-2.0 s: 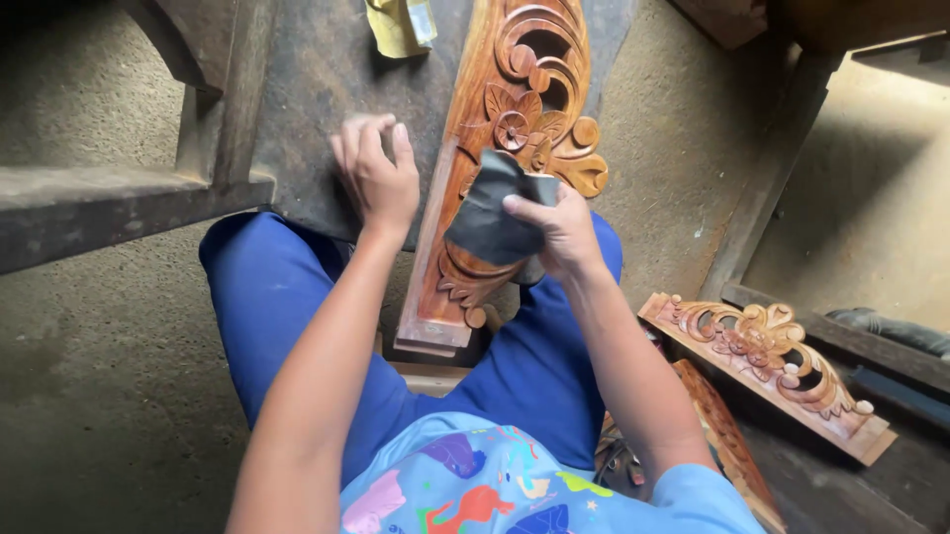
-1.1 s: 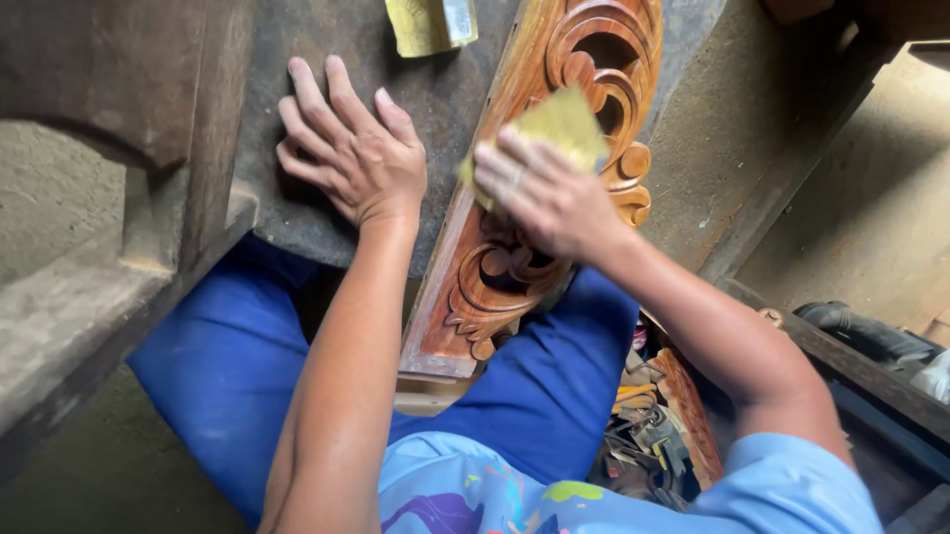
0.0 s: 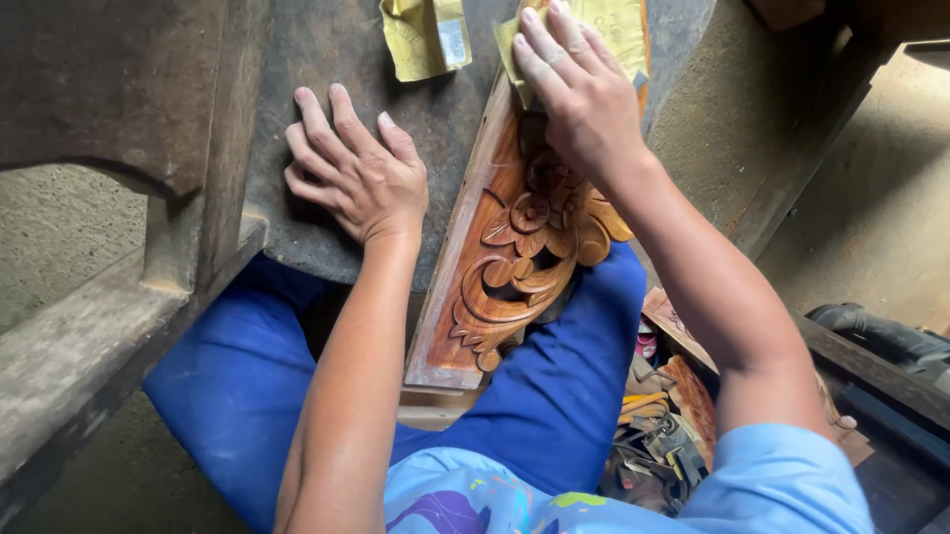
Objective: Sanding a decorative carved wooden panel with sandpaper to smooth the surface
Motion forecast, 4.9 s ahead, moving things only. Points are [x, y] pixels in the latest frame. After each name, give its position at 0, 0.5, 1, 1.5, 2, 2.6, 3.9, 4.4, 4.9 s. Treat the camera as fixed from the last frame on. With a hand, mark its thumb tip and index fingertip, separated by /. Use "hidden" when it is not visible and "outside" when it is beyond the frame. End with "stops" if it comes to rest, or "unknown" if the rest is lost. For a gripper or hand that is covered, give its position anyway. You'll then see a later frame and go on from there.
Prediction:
yellow-backed sandpaper sheet: [579, 44] [554, 105] outside outside outside outside outside outside outside
right hand: [542, 99]/[509, 61] [527, 136]/[493, 109] [568, 35]/outside [561, 24]/outside unknown

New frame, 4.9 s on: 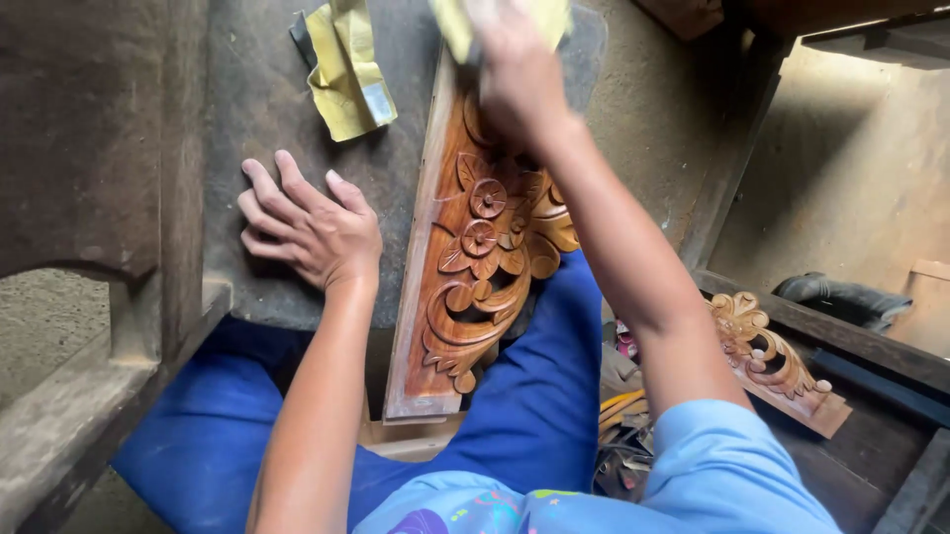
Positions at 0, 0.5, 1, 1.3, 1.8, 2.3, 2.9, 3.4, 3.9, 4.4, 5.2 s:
yellow-backed sandpaper sheet: [502, 18] [461, 88] [448, 335] [480, 455] [475, 403] [474, 362] [484, 416] [478, 425] [473, 434] [473, 451] [471, 410]
right hand: [495, 68]/[481, 50] [501, 103]/[493, 94] [436, 375]/[406, 351] [495, 470]/[469, 457] [481, 427]/[471, 395] [469, 342]/[489, 323] [502, 397]/[489, 400] [483, 414]/[489, 406] [474, 388]/[491, 405] [476, 398]/[492, 410] [470, 373]/[488, 387]

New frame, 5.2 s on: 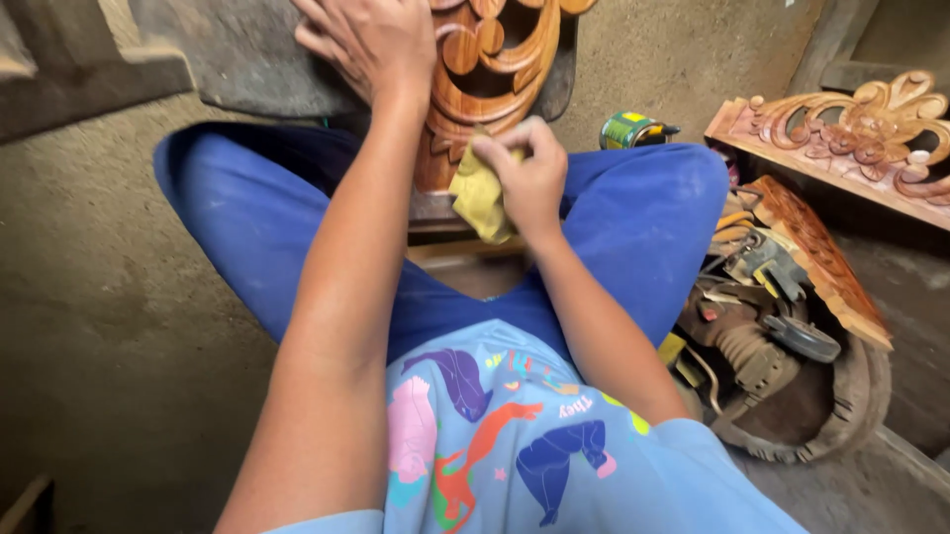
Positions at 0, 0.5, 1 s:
yellow-backed sandpaper sheet: [482, 193] [494, 267] [481, 198]
right hand: [477, 148]/[501, 163] [478, 220]/[502, 227] [496, 136]/[514, 154]

